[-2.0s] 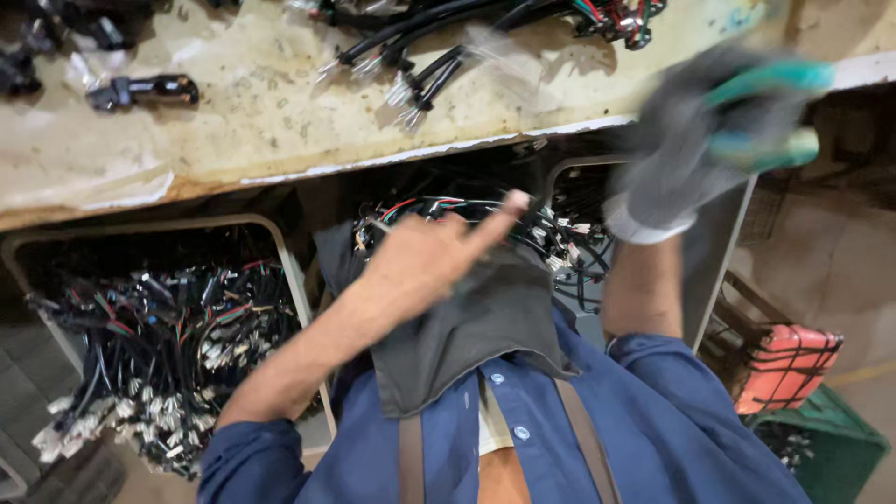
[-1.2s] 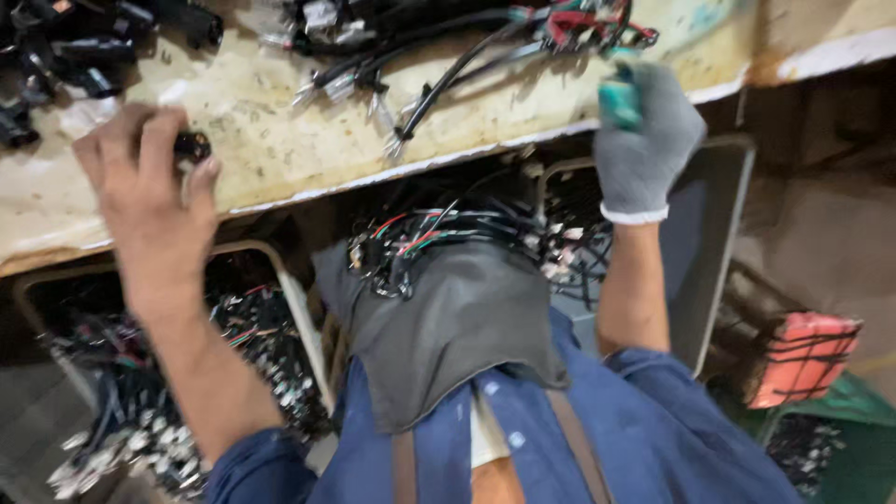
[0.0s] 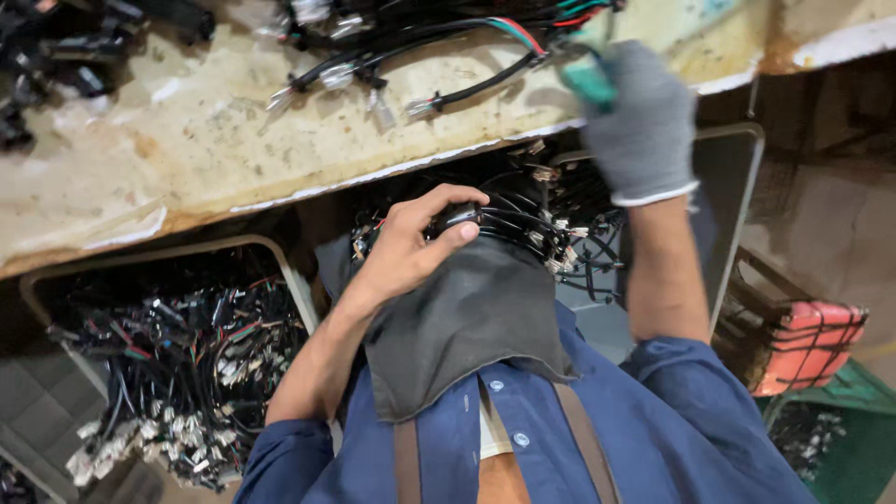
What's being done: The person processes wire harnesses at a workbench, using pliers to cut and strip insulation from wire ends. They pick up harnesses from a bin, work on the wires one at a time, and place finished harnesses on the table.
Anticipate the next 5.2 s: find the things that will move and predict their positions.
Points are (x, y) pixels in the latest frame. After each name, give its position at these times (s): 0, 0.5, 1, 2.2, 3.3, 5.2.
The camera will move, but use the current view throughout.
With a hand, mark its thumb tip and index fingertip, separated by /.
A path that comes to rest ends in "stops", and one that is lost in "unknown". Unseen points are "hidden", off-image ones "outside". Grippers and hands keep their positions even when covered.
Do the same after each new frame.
teal-handled pliers: (591, 78) (508, 232) (626, 207) (516, 68) (551, 239) (498, 95)
black sleeved wire harness: (497, 78) (497, 78) (497, 78) (497, 78) (497, 78) (401, 46)
black sleeved wire harness: hidden (432, 158) (364, 181) hidden hidden hidden
black sleeved wire harness: hidden hidden hidden (444, 7) (470, 121) hidden
left hand: (474, 229)/(478, 199) (475, 204)/(481, 183) (454, 235)/(461, 207) unknown
right hand: (577, 75)/(610, 50) (491, 213)/(490, 192) (486, 197)/(494, 184) (526, 67)/(524, 16) (507, 201)/(509, 190) (487, 100)/(500, 60)

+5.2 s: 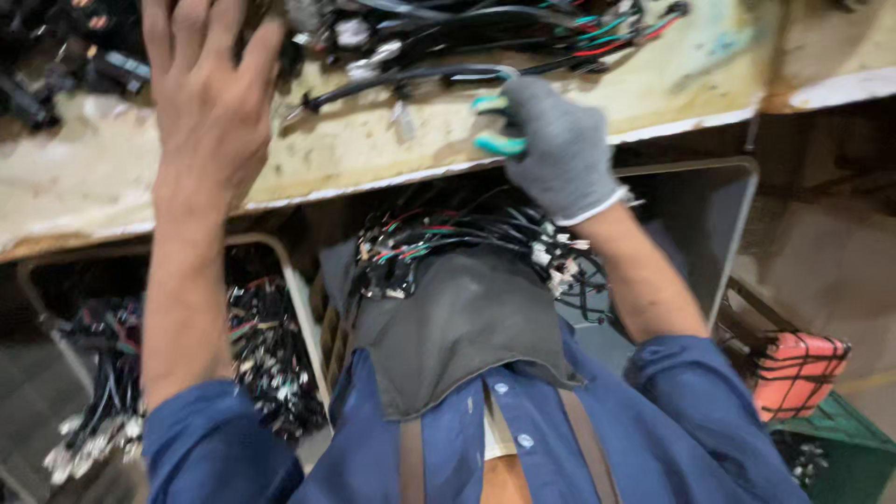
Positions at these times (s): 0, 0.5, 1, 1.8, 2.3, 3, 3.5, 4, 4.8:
teal-handled pliers: (507, 123) (494, 131) (499, 127) (518, 111) (512, 240) (613, 227) (622, 85) (587, 159) (549, 151)
black sleeved wire harness: (420, 74) (449, 73) (477, 71) (424, 86) (427, 161) (364, 176) (477, 279) stops
black ignition switch barrel: hidden hidden hidden (216, 31) (412, 235) (423, 264) (388, 279) (388, 279) hidden
black ignition switch with keys: hidden hidden hidden hidden (245, 107) (245, 107) (245, 107) (300, 155) (444, 205)
black sleeved wire harness: hidden hidden hidden hidden hidden hidden hidden (501, 104) (524, 81)
left hand: (268, 70)/(257, 45) outside outside (266, 68)/(200, 29) (433, 246)/(435, 202) (455, 278)/(446, 228) (345, 185)/(306, 138) (310, 176)/(288, 102) (445, 221)/(457, 188)
right hand: (496, 127)/(510, 92) (500, 133)/(509, 96) (503, 129)/(516, 86) (501, 110)/(518, 81) (464, 219)/(462, 206) (456, 220)/(463, 194) (614, 57)/(630, 37) (575, 172)/(581, 136) (558, 152)/(566, 118)

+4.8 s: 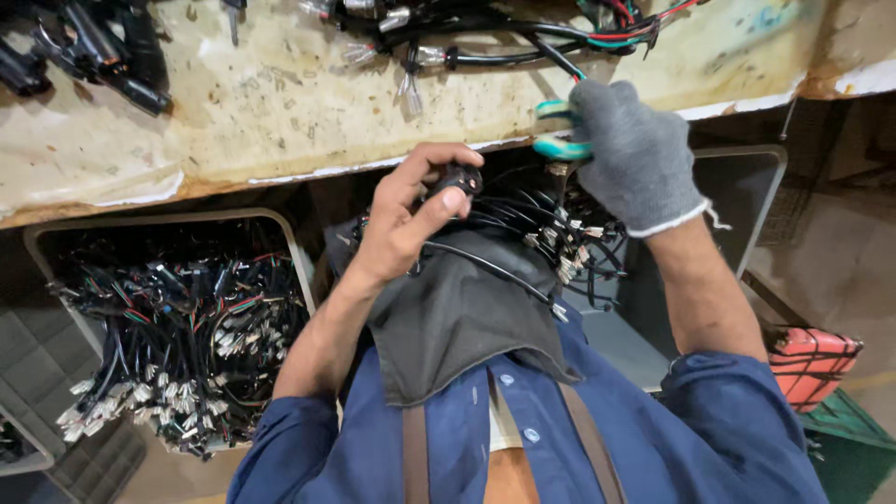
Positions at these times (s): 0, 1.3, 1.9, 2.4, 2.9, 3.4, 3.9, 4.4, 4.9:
teal-handled pliers: (568, 129) (530, 36) (581, 94) (741, 124) (647, 55) (697, 121) (569, 102) (537, 174) (665, 160)
black ignition switch with keys: (455, 183) (512, 312) hidden hidden hidden hidden hidden hidden hidden
black sleeved wire harness: (546, 50) (527, 233) (500, 265) (500, 265) (500, 265) (500, 265) (500, 265) hidden hidden
black ignition switch barrel: hidden hidden hidden (156, 13) (421, 203) (393, 179) (467, 196) (450, 204) (460, 231)
black sleeved wire harness: hidden hidden hidden hidden hidden hidden (481, 37) (364, 173) (395, 173)
left hand: (456, 200)/(470, 165) (535, 335)/(566, 254) (316, 97)/(311, 57) (204, 2)/outside (446, 220)/(434, 177) (403, 178)/(409, 159) (471, 215)/(483, 180) (470, 205)/(472, 185) (483, 240)/(479, 187)
right hand: (578, 129)/(589, 93) (490, 21)/(502, 36) (610, 48)/(593, 22) (671, 69)/(687, 37) (665, 53)/(642, 5) (637, 94)/(646, 76) (574, 91)/(588, 81) (495, 205)/(502, 192) (560, 211)/(571, 201)

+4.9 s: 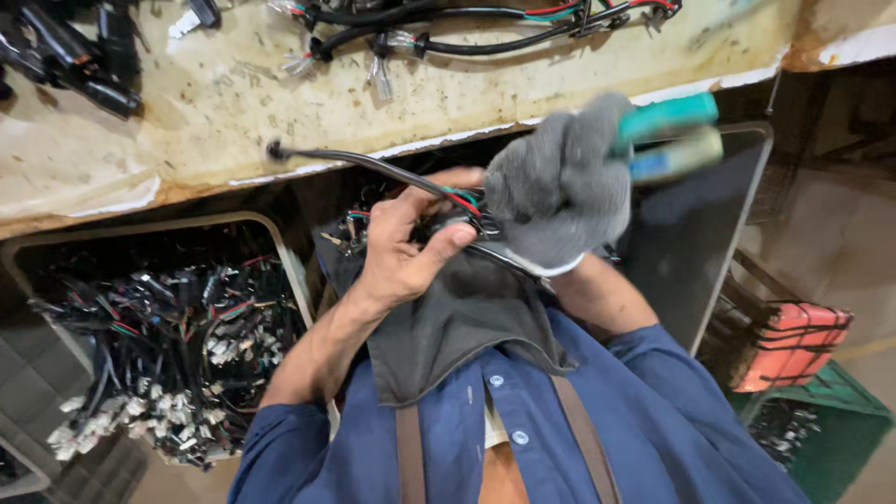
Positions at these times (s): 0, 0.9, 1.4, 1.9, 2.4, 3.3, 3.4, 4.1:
teal-handled pliers: (651, 140) (510, 133) (533, 84) (499, 201) (577, 179) (585, 113) (585, 107) (552, 194)
black sleeved wire harness: hidden (417, 9) (405, 51) (329, 120) (322, 127) hidden hidden hidden
black ignition switch with keys: hidden hidden (187, 26) (187, 26) (187, 26) (190, 24) (197, 26) (460, 219)
black sleeved wire harness: hidden hidden hidden hidden hidden (489, 75) (488, 67) (403, 121)
right hand: (548, 197)/(558, 187) (517, 109)/(522, 92) (504, 84)/(519, 51) (448, 188)/(438, 164) (482, 177)/(481, 145) (601, 100)/(617, 86) (586, 110)/(604, 94) (493, 213)/(493, 195)

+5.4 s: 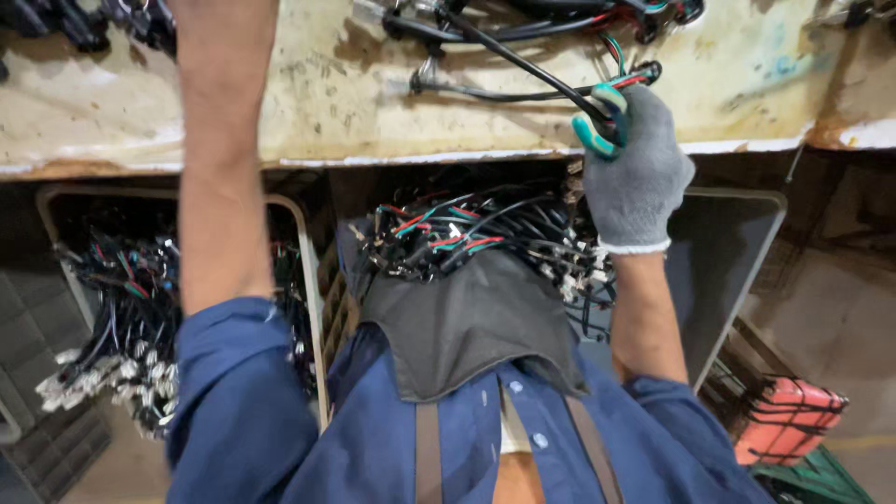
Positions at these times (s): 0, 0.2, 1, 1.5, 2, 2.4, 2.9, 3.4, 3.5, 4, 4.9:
teal-handled pliers: (603, 120) (639, 138) (604, 125) (504, 269) (676, 238) (626, 55) (658, 152) (621, 153) (633, 147) (576, 168) (696, 263)
black ignition switch barrel: hidden hidden (336, 100) (455, 237) (471, 240) hidden hidden hidden hidden hidden hidden
black sleeved wire harness: (525, 63) (541, 54) (505, 67) (398, 160) (377, 203) (506, 282) hidden hidden hidden hidden hidden
black ignition switch barrel: hidden hidden (198, 68) (198, 68) (198, 68) (198, 68) (195, 77) (463, 224) (512, 262) (498, 241) (479, 243)
black sleeved wire harness: (518, 97) (518, 97) (518, 97) (518, 97) (518, 97) (518, 97) (518, 97) (510, 145) (515, 139) (482, 105) (408, 175)
right hand: (589, 135)/(622, 110) (640, 120)/(665, 97) (608, 127)/(635, 123) (501, 245)/(494, 207) (551, 227)/(562, 187) (661, 50)/outside (636, 114)/(653, 94) (626, 158)/(624, 121) (655, 153)/(649, 121) (569, 164)/(594, 139) (554, 238)/(564, 222)

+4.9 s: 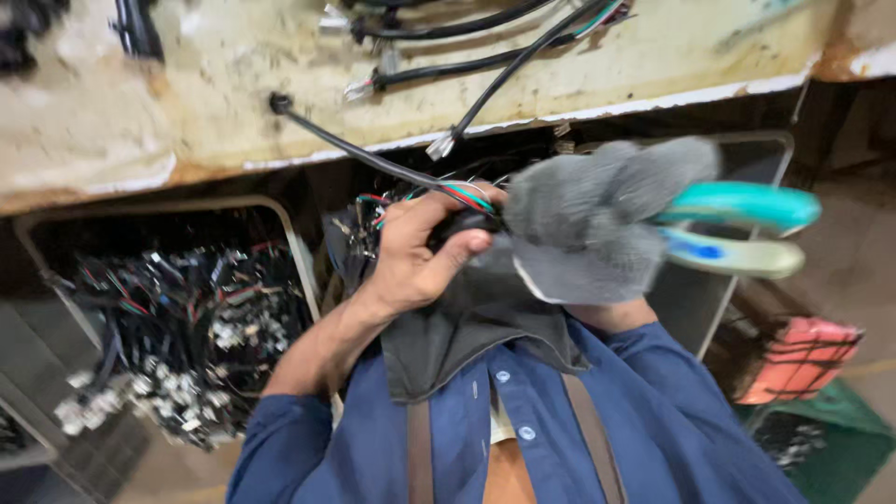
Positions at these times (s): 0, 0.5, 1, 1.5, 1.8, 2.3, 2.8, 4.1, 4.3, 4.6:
teal-handled pliers: (700, 227) (598, 160) (535, 118) (539, 275) (570, 277) (497, 284) (707, 220) (598, 108) (604, 96) (664, 78)
black sleeved wire harness: (378, 161) (448, 211) (497, 246) hidden hidden hidden hidden hidden hidden hidden
black ignition switch barrel: hidden hidden hidden (484, 194) (469, 209) (461, 216) (476, 226) (434, 229) (434, 229) hidden
black sleeved wire harness: hidden hidden outside (514, 97) (387, 185) (372, 134) (388, 149) (502, 246) stops
black ignition switch barrel: (137, 28) (137, 28) (137, 28) (137, 28) (137, 28) (137, 28) (137, 28) (126, 29) (171, 85) (432, 186)
black sleeved wire harness: hidden hidden hidden hidden hidden hidden hidden (446, 64) (498, 34) (475, 43)
left hand: (478, 227)/(480, 192) (451, 255)/(455, 204) outside (483, 189)/(498, 169) (485, 196)/(499, 179) (479, 202)/(484, 189) (481, 228)/(490, 206) (179, 60)/(92, 12) (244, 107)/(176, 77) (458, 192)/(445, 172)

